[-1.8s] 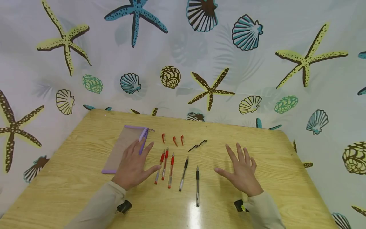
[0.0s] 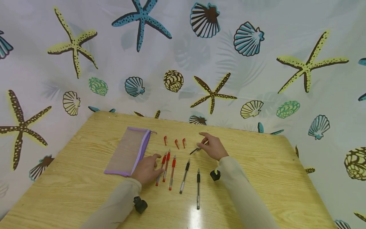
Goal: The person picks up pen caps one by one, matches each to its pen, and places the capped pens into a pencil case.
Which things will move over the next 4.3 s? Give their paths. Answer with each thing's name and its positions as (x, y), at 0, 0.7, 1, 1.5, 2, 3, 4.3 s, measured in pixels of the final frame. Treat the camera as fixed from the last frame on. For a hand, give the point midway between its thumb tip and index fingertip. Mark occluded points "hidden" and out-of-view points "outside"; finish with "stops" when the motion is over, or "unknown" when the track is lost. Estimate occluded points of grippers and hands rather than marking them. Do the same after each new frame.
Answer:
red gel pen: (161, 169) (161, 169) (160, 168) (160, 167) (159, 166) (160, 163) (165, 163)
red pen cap: (184, 142) (184, 142) (184, 142) (184, 143) (185, 142) (185, 140) (175, 140)
right hand: (198, 137) (190, 137) (187, 137) (185, 139) (185, 140) (187, 137) (179, 134)

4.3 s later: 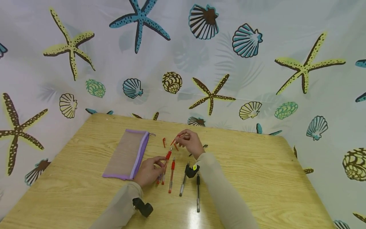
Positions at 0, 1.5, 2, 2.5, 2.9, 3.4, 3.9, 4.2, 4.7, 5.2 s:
red gel pen: (165, 165) (165, 163) (166, 163) (165, 164) (165, 164) (165, 164) (162, 164) (160, 165) (157, 167) (155, 167)
red pen cap: (174, 142) (172, 145) (172, 146) (172, 147) (172, 147) (171, 146) (167, 147) (165, 148) (162, 151) (159, 152)
left hand: (168, 161) (170, 160) (170, 159) (170, 160) (170, 159) (169, 160) (167, 160) (166, 160) (163, 161) (160, 162)
right hand: (178, 136) (174, 141) (174, 141) (174, 143) (174, 142) (173, 142) (171, 142) (169, 143) (165, 145) (161, 147)

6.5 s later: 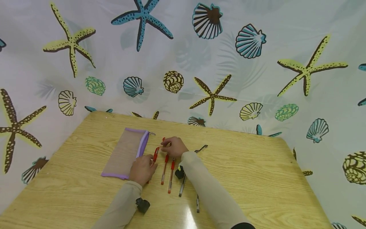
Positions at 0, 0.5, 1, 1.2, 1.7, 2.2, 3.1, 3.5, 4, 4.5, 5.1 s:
left hand: (158, 160) (167, 160) (167, 161) (168, 162) (168, 164) (167, 163) (167, 164) (167, 162) (167, 159) stops
right hand: (163, 145) (168, 141) (168, 138) (168, 137) (166, 136) (165, 138) (167, 139) (167, 137) (168, 136) (168, 136) (170, 134)

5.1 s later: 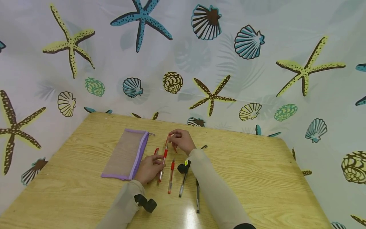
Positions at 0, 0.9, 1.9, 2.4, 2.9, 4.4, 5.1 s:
red pen cap: (168, 139) (170, 140) (170, 142) (170, 145) (169, 146) (167, 150) (165, 153)
right hand: (170, 135) (171, 136) (172, 138) (172, 140) (171, 142) (169, 145) (167, 147)

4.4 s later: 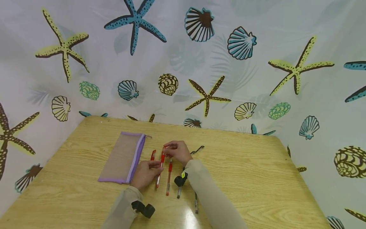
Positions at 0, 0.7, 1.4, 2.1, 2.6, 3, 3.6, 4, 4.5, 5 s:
left hand: (164, 163) (163, 163) (162, 162) (163, 162) (165, 161) (169, 164) (172, 167) (173, 168) stops
right hand: (166, 146) (164, 149) (162, 152) (162, 152) (164, 147) (170, 143) (174, 142) (174, 142) (175, 145) (176, 147)

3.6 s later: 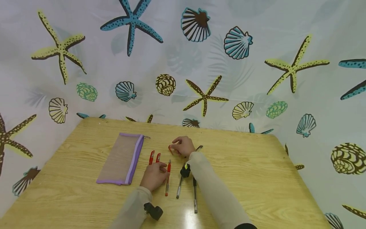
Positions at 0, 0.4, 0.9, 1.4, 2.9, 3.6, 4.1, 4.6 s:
red gel pen: (168, 177) (169, 178) (170, 178) (170, 177) (170, 175) (171, 171) stops

